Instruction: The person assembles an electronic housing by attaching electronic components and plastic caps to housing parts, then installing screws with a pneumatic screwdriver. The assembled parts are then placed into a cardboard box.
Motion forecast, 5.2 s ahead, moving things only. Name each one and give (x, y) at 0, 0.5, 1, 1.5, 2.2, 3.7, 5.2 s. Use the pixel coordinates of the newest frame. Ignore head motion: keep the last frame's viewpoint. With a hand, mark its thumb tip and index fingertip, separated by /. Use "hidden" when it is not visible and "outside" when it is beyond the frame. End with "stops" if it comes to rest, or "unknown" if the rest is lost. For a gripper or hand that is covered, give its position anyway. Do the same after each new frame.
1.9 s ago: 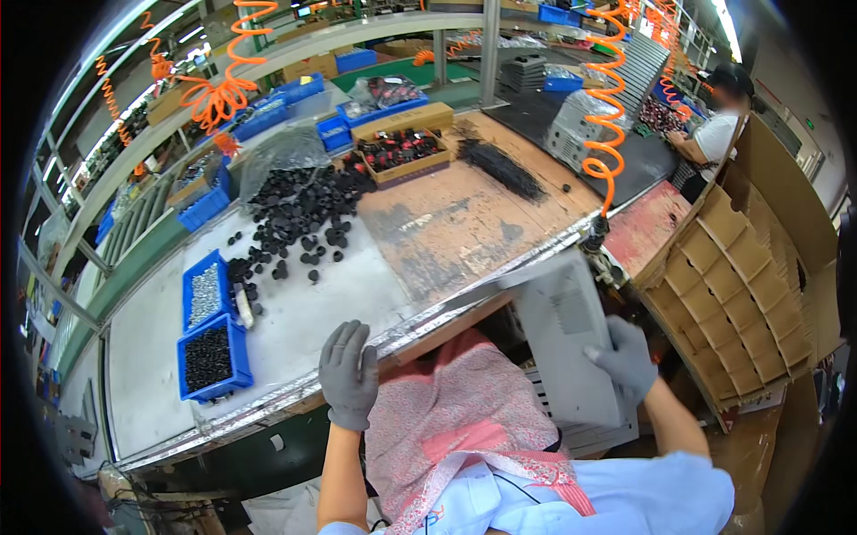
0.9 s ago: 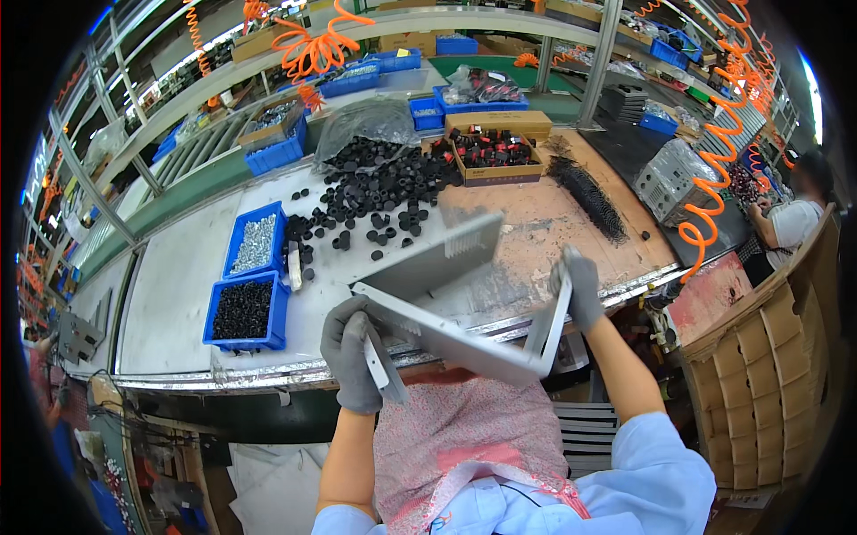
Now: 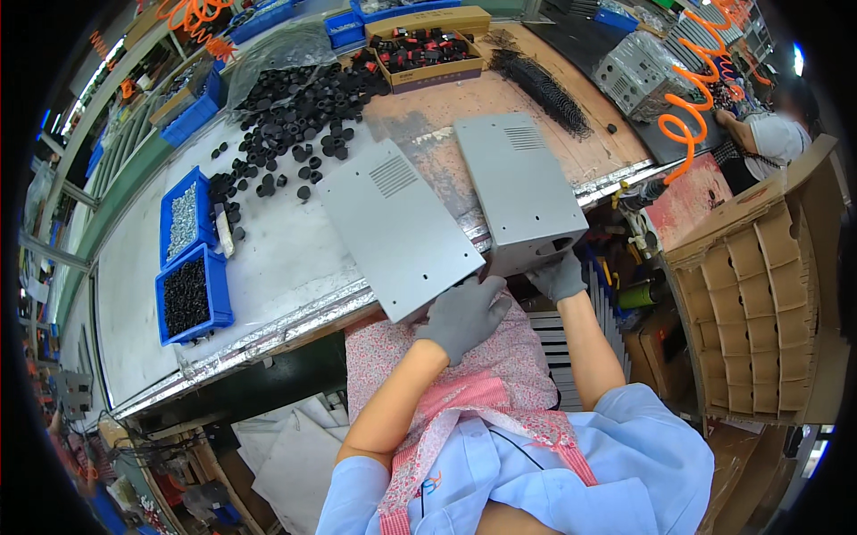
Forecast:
gray vented metal housing panel: (398, 230) (420, 221) (403, 211) (419, 220) stops
gray vented metal housing panel: (520, 185) (499, 186) (501, 176) (495, 184) stops
left hand: (505, 300)/(498, 286) (443, 302)/(421, 259) (435, 296)/(416, 252) (331, 231)/(304, 205) (320, 149)/(311, 134) (348, 135)/(353, 132) (377, 203)/(376, 196)
right hand: (564, 243)/(545, 237) (561, 227)/(566, 214) (450, 237)/(449, 207) (367, 168)/(374, 139) (326, 147)/(333, 125) (370, 122)/(363, 131) (428, 123)/(438, 118)

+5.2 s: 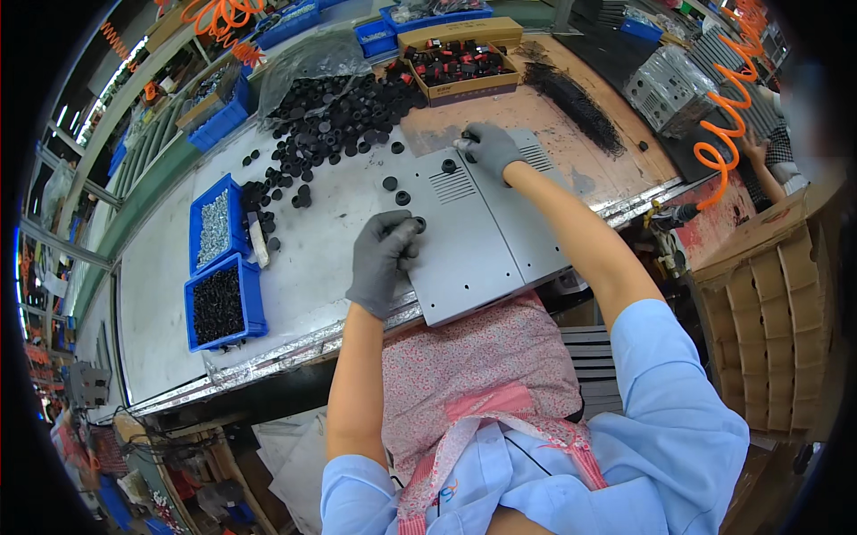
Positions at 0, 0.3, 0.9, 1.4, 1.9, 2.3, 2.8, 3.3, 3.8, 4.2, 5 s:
pneumatic screwdriver: (672, 217) (672, 217) (672, 217) (672, 217) (672, 217) (672, 217) (672, 217) (672, 217) (672, 217) (672, 217) (674, 199)
round black plastic cap: (418, 225) (404, 244) (473, 239) stops
round black plastic cap: hidden hidden hidden (425, 224) (434, 260) stops
left hand: (411, 225)/(408, 217) (403, 244)/(397, 237) (481, 242)/(478, 236) (436, 223)/(431, 204) (448, 267)/(433, 246) (358, 234)/(381, 228) (304, 236)/(316, 223) (226, 238)/(226, 231) (229, 200)/(226, 191) (233, 224)/(233, 216) (182, 228)/(204, 221)
right hand: (456, 143)/(465, 137) (482, 129)/(491, 130) (520, 124)/(527, 129) (516, 185)/(510, 182) (504, 240)/(493, 217) (553, 202)/(538, 195) (534, 225)/(521, 199) (538, 220)/(529, 199) (544, 216)/(538, 200) (549, 215)/(545, 199) (692, 187)/(686, 179)

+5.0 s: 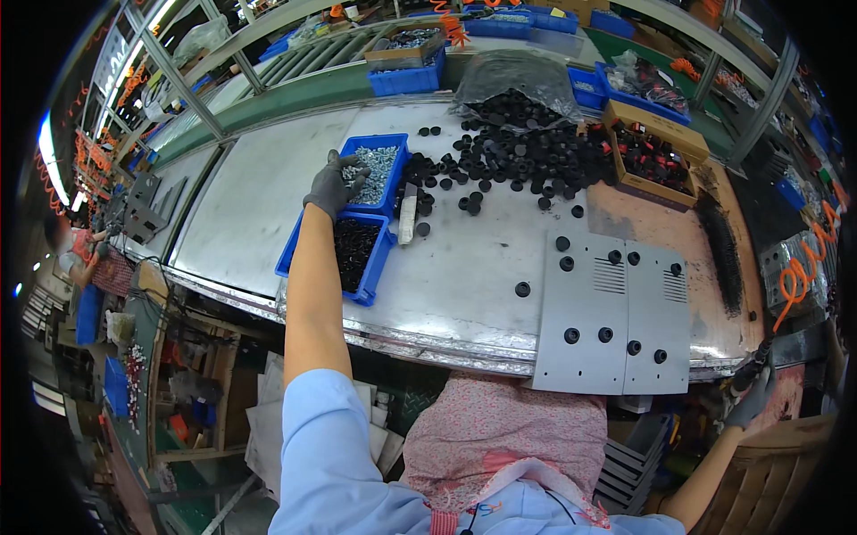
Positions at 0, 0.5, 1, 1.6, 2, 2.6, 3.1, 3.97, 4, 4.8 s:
pneumatic screwdriver: (750, 372) (749, 368) (750, 363) (813, 370) (750, 442) (710, 452) (691, 465) (710, 347) (706, 339) (616, 187)
handful of silver screws: (351, 175) (353, 176) (348, 181) (344, 182) (420, 222) (556, 385) (556, 388) hidden hidden hidden
round black plastic cap: (566, 263) (566, 263) (566, 263) (566, 263) (566, 263) (566, 263) (566, 263) (555, 219) (554, 219) (555, 243)
left hand: (331, 151)/(356, 159) (351, 158)/(357, 156) (340, 160)/(347, 160) (335, 161)/(340, 159) (413, 191)/(423, 188) (565, 352)/(572, 369) (558, 349)/(579, 367) (553, 225)/(538, 219) (547, 220)/(535, 215) (566, 250)/(552, 245)
right hand: (768, 370)/(767, 359) (762, 364)/(753, 357) (736, 367)/(744, 357) (822, 386)/(826, 357) (777, 460)/(794, 412) (690, 439)/(710, 387) (666, 459)/(700, 411) (683, 332)/(682, 297) (678, 320)/(675, 289) (579, 189)/(587, 174)

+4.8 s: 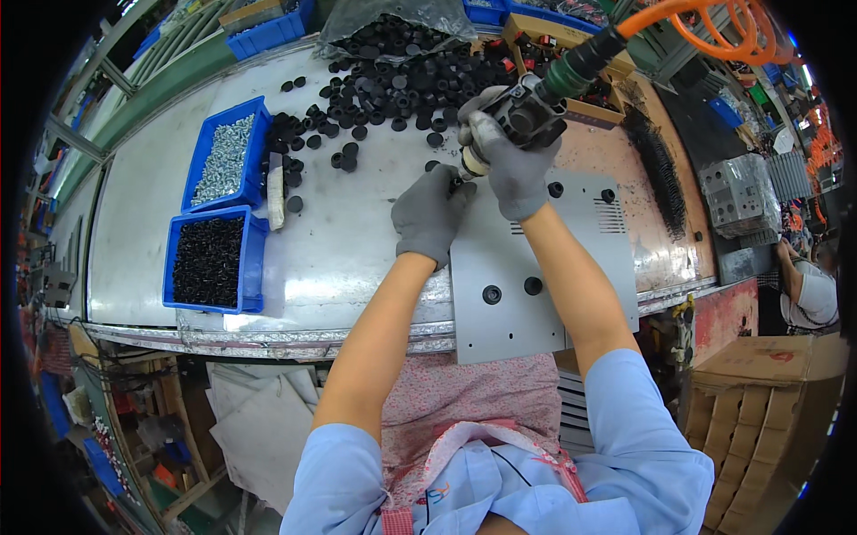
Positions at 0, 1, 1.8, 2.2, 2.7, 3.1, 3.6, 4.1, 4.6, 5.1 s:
pneumatic screwdriver: (525, 114) (704, 335) (709, 401) (715, 377) (669, 207) (615, 135) (607, 132) (723, 347) (719, 378) (715, 392)
handful of silver screws: hidden (455, 228) (531, 302) hidden hidden hidden hidden (515, 251) (530, 303) (525, 315)
left hand: (470, 190)/(452, 186) (432, 190)/(460, 196) (533, 288)/(546, 294) (541, 246)/(548, 254) (535, 193)/(524, 181) (538, 190)/(526, 180) (535, 188)/(526, 177) (526, 231)/(536, 213) (538, 286)/(550, 271) (535, 288)/(550, 275)
right hand: (473, 120)/(482, 98) (653, 309)/(675, 270) (677, 393)/(699, 341) (686, 360)/(712, 318) (626, 172)/(637, 161) (574, 130)/(582, 118) (573, 134)/(583, 118) (690, 325)/(700, 282) (687, 356)/(715, 320) (684, 384)/(703, 334)

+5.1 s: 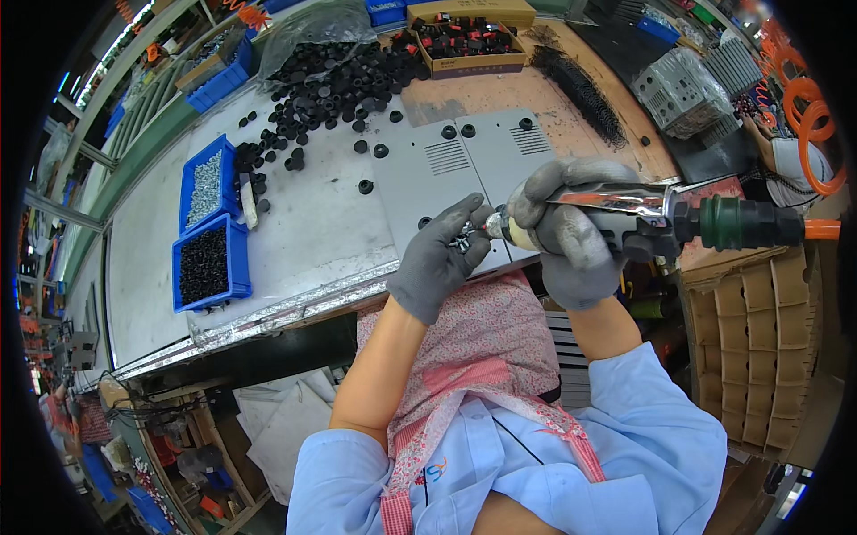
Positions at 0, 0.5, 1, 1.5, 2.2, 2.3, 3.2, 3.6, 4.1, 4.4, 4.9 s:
pneumatic screwdriver: (623, 221) (615, 229) (640, 200) (600, 108) (517, 62) (516, 61) (661, 189) (671, 223) (672, 231) (668, 232) (690, 217)
handful of silver screws: (461, 241) (463, 245) hidden hidden hidden hidden (467, 181) (487, 219) (494, 222) (491, 236) hidden
left hand: (459, 213)/(476, 201) (456, 206)/(478, 200) (461, 155)/(473, 164) (470, 126)/(463, 117) (477, 136)/(469, 127) (477, 136)/(469, 127) (455, 161)/(471, 157) (481, 203)/(494, 186) (487, 207)/(494, 193) (493, 201)/(507, 198) (521, 160)/(521, 164)
right hand: (569, 217)/(570, 165) (556, 230)/(561, 175) (596, 185)/(600, 138) (541, 90)/(538, 72) (484, 63)/(488, 58) (482, 62)/(488, 59) (603, 174)/(615, 135) (616, 208)/(635, 167) (615, 214)/(632, 170) (616, 215)/(627, 169) (651, 194)/(647, 150)

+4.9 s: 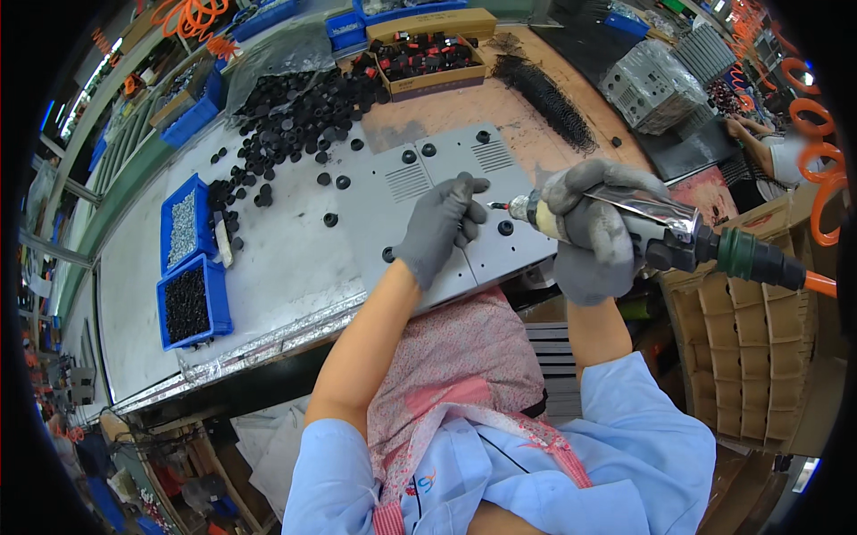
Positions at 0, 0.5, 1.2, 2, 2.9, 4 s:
pneumatic screwdriver: (649, 234) (619, 133) (525, 80) (671, 258) (672, 350) (690, 297)
handful of silver screws: hidden hidden hidden (489, 198) (519, 286) hidden
round black plastic cap: (505, 227) (505, 227) (505, 227) (505, 227) (505, 227) (533, 230)
left hand: (477, 184)/(482, 185) (494, 145)/(484, 137) (493, 142)/(486, 140) (484, 187)/(496, 175) (511, 264)/(526, 287) (533, 234)/(528, 220)
right hand: (602, 215)/(598, 165) (569, 114)/(571, 97) (500, 80)/(507, 72) (623, 250)/(636, 208) (648, 349)/(674, 291) (665, 276)/(671, 234)

